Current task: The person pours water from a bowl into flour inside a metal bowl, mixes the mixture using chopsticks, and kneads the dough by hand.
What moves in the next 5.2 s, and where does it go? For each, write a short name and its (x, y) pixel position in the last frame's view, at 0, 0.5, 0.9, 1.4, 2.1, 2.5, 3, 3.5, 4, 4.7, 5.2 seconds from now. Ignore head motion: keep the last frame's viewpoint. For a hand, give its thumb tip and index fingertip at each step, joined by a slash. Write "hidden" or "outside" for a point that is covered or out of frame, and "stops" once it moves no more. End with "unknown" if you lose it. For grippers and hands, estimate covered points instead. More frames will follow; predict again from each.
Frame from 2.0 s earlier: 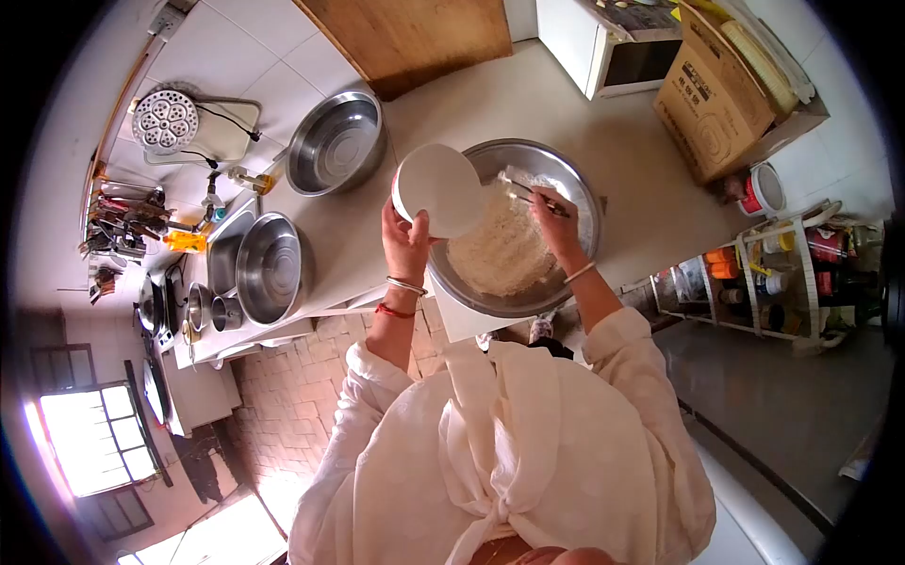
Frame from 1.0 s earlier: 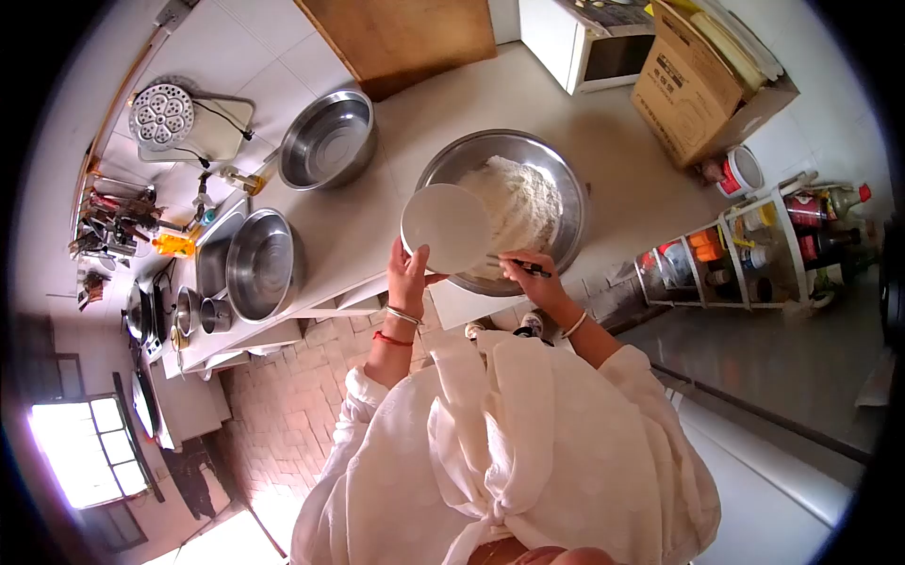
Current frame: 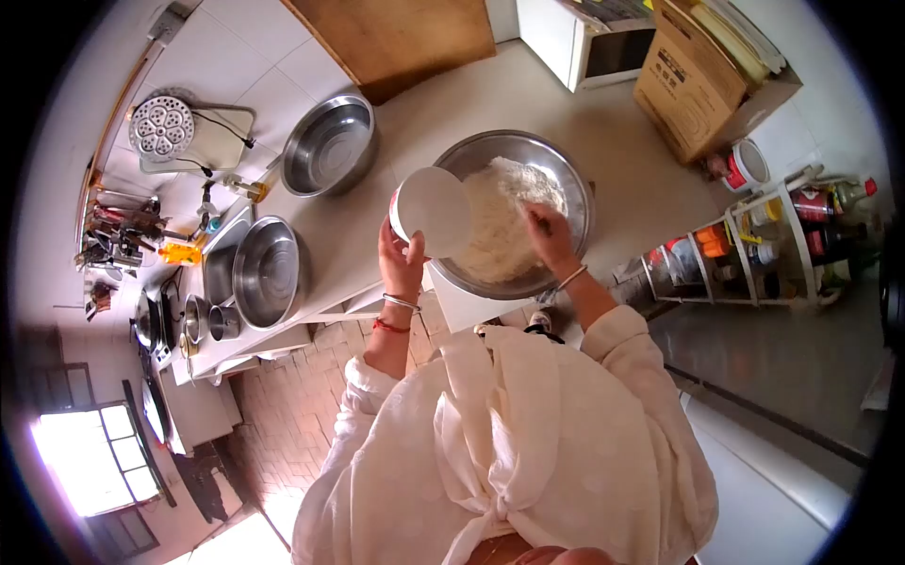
small white bowl with red pattern: (431, 212) (417, 187) (422, 220) (439, 231) (483, 165) (442, 160) (423, 214) (442, 235) (470, 229) (464, 208) (359, 284)
pair of dark chopsticks: (534, 215) (512, 183) (504, 236) (524, 242) (581, 215) (563, 189) (504, 225) (522, 255) (547, 264) (533, 260) (542, 224)
left hand: (417, 236)/(397, 213) (408, 210)/(380, 191) (415, 245)/(387, 222) (427, 256)/(403, 230) (474, 185)/(444, 159) (439, 183)/(406, 157) (416, 240)/(383, 216) (428, 259)/(405, 233) (459, 255)/(431, 220) (452, 232)/(430, 211) (346, 312)/(358, 296)
right hand: (527, 215)/(525, 211) (507, 182)/(504, 184) (499, 235)/(496, 239) (527, 234)/(521, 237) (575, 213)/(573, 209) (553, 184)/(551, 179) (500, 223)/(497, 222) (518, 247)/(514, 248) (541, 263)/(540, 259) (529, 259)/(525, 255) (544, 222)/(542, 219)

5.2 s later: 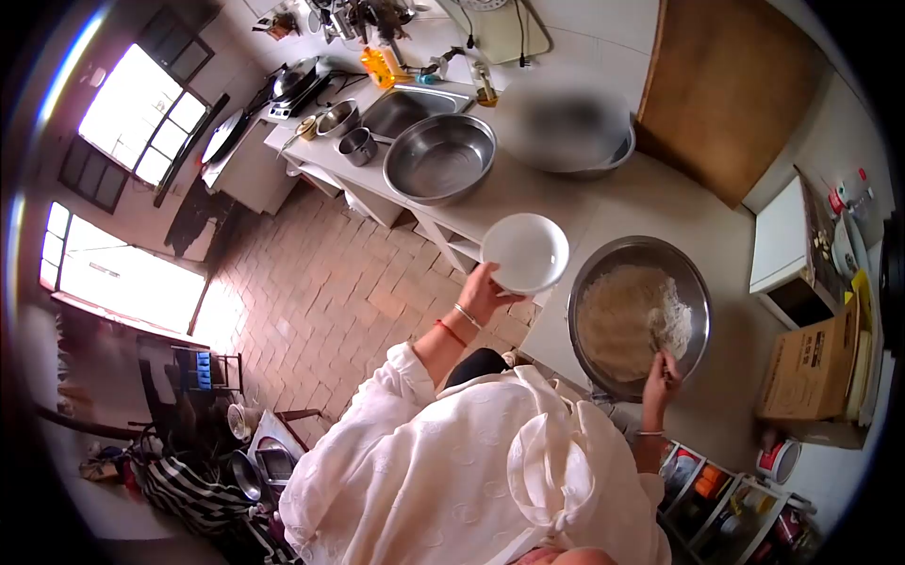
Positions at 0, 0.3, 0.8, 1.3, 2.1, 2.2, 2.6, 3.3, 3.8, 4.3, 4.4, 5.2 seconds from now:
small white bowl with red pattern: (525, 254) (447, 199) (450, 166) (465, 156) (435, 139) (447, 143) (570, 229) (634, 311) (626, 302) (628, 266) (639, 269) (684, 278)
pair of dark chopsticks: (659, 355) (644, 349) (640, 346) (634, 344) (640, 343) (623, 340) (673, 381) (667, 404) (675, 397) (667, 373) (684, 369) (688, 387)
left hand: (497, 261)/(511, 259) (421, 205)/(438, 205) (423, 166)/(441, 168) (445, 166)/(461, 166) (417, 147)/(419, 152) (425, 152)/(427, 153) (538, 215)/(549, 216) (616, 298)/(624, 274) (609, 295)/(617, 264) (611, 260)/(614, 232) (622, 261)/(626, 234) (671, 274)/(675, 245)
right hand: (662, 355)/(662, 351) (652, 350)/(651, 343) (646, 342)/(648, 338) (637, 339)/(643, 338) (650, 349)/(653, 348) (634, 341)/(634, 338) (676, 375)/(677, 373) (669, 395)/(671, 392) (675, 389)/(675, 386) (664, 360)/(665, 356) (686, 366)/(687, 363) (687, 382)/(690, 379)

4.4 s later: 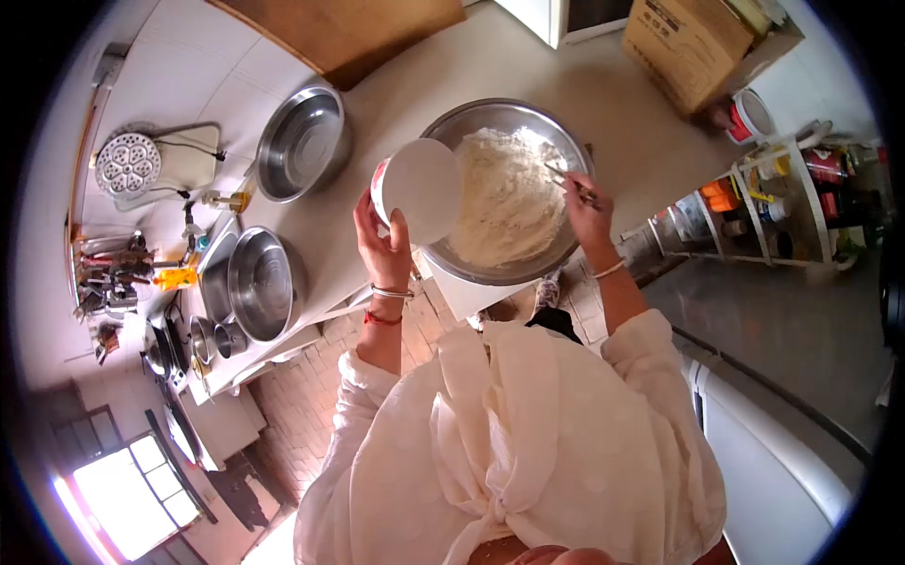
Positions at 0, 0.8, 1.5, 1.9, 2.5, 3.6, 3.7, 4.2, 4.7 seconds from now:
small white bowl with red pattern: (417, 192) (461, 139) (445, 211) (485, 220) (455, 172) (375, 242) (368, 247) (355, 252) (260, 306)
pair of dark chopsticks: (571, 184) (592, 192) (574, 183) (547, 266) (533, 235) (484, 207) (474, 234) (507, 163) (530, 209)
left hand: (396, 211)/(373, 189) (446, 155)/(418, 132) (427, 231)/(400, 205) (464, 236)/(445, 200) (441, 200)/(410, 164) (351, 268)/(349, 256) (345, 272)/(344, 261) (330, 282)/(337, 271) (249, 327)/(257, 317)
right hand: (568, 180)/(567, 176) (585, 190)/(586, 184) (569, 179)/(567, 181) (545, 265)/(546, 261) (521, 235)/(517, 231) (467, 202)/(467, 204) (471, 230)/(471, 231) (510, 159)/(509, 157) (538, 202)/(537, 193)

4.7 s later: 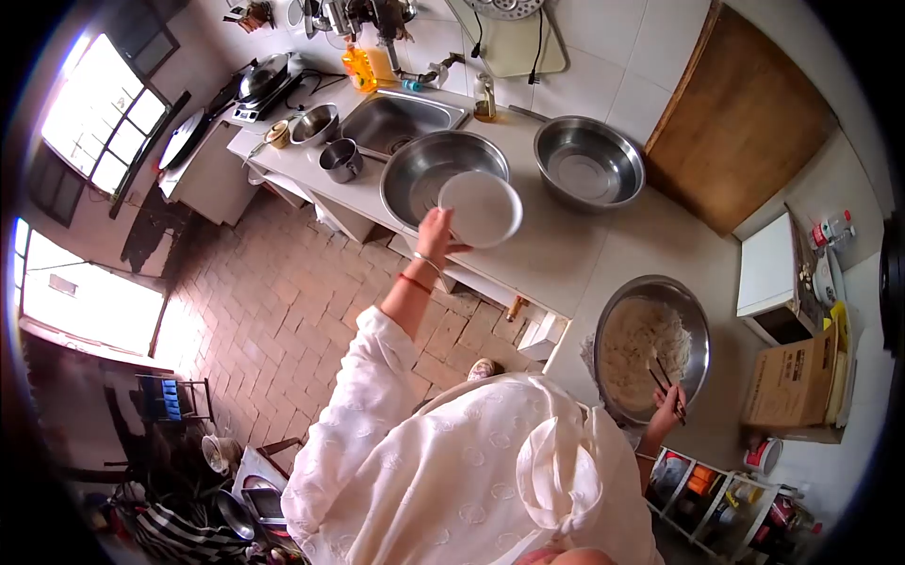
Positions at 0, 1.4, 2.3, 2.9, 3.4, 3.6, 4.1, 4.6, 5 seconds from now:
small white bowl with red pattern: (479, 209) (463, 179) (624, 328) (626, 345) (638, 341) (642, 341) (651, 328) (661, 305) (654, 310)
pair of dark chopsticks: (665, 386) (659, 390) (664, 387) (674, 428) (675, 421) (660, 423) (658, 421) (661, 361) (665, 374)
left hand: (452, 206)/(457, 207) (435, 177)/(443, 178) (608, 318)/(610, 307) (610, 334)/(613, 316) (623, 329)/(629, 307) (628, 328)/(635, 306) (637, 313)/(640, 299) (647, 292)/(648, 278) (641, 301)/(641, 279)
right hand: (676, 388)/(675, 382) (667, 395)/(668, 390) (662, 379)/(666, 374) (676, 419)/(674, 420) (675, 418)/(677, 416) (659, 416)/(662, 414) (655, 415)/(659, 413) (659, 347)/(659, 344) (659, 369)/(654, 373)

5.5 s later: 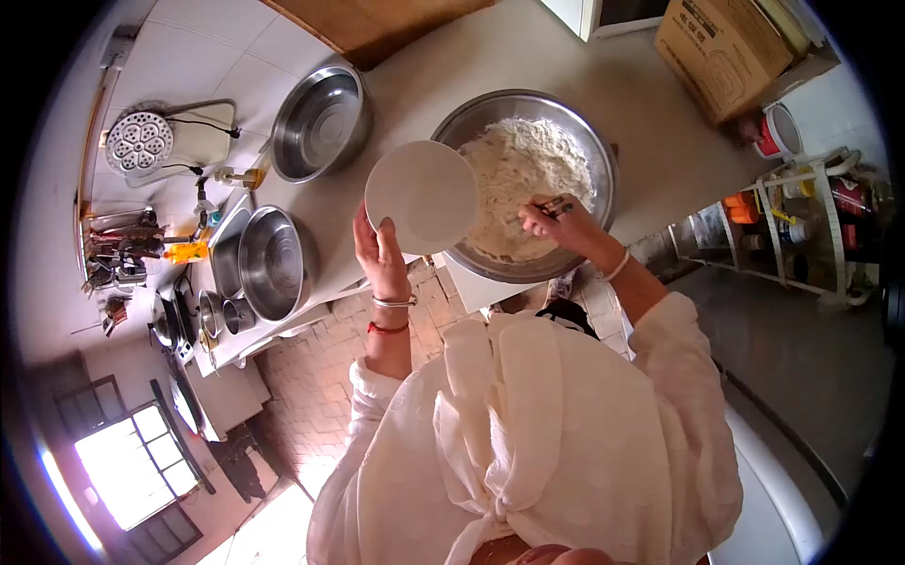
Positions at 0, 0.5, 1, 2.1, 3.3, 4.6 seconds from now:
small white bowl with red pattern: (421, 198) (421, 195) (404, 215) (359, 253) (342, 278) (341, 251)
pair of dark chopsticks: (546, 210) (522, 185) (519, 229) (590, 190) (488, 246) (501, 243)
left hand: (384, 217)/(374, 198) (386, 218)/(376, 199) (376, 241)/(390, 223) (339, 271)/(356, 254) (329, 298)/(341, 277) (341, 272)/(342, 261)
right hand: (523, 211)/(522, 220) (510, 180)/(506, 183) (509, 224)/(513, 224) (585, 176)/(577, 182) (484, 240)/(483, 242) (486, 238)/(481, 232)

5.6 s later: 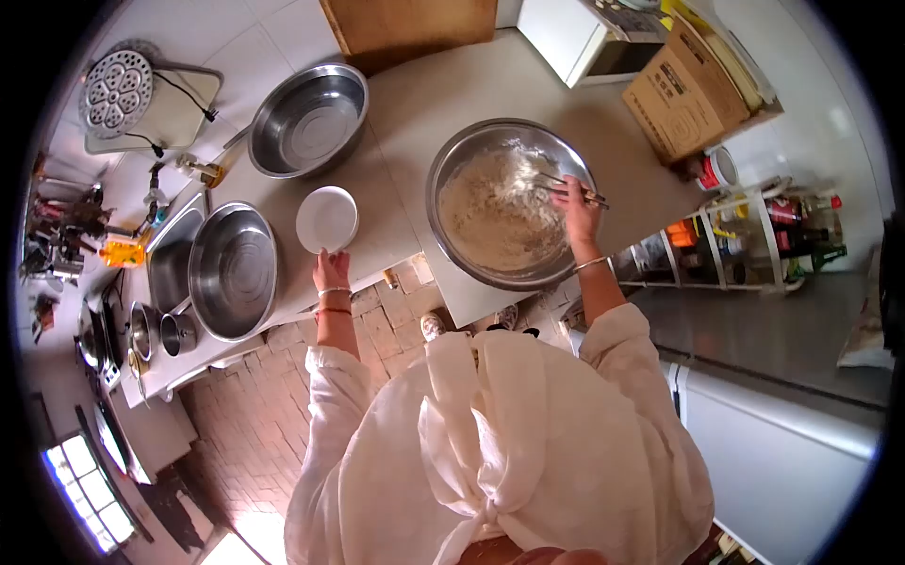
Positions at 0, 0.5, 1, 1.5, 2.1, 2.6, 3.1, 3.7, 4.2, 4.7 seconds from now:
pair of dark chopsticks: (570, 189) (533, 225) (595, 179) (522, 232) (518, 253) (532, 200) (505, 205) (556, 179) (583, 180) (532, 247)
left hand: (323, 250)/(327, 247) (447, 236)/(435, 233) (442, 236)/(427, 231) (443, 236)/(431, 230) (450, 238)/(445, 230) stops
right hand: (573, 177)/(561, 179) (527, 217)/(517, 218) (594, 167)/(586, 169) (526, 217)/(517, 221) (511, 248)/(507, 247) (526, 192)/(520, 192) (503, 196)/(493, 200) (550, 176)/(545, 179) (579, 169)/(570, 172) (525, 250)/(518, 247)

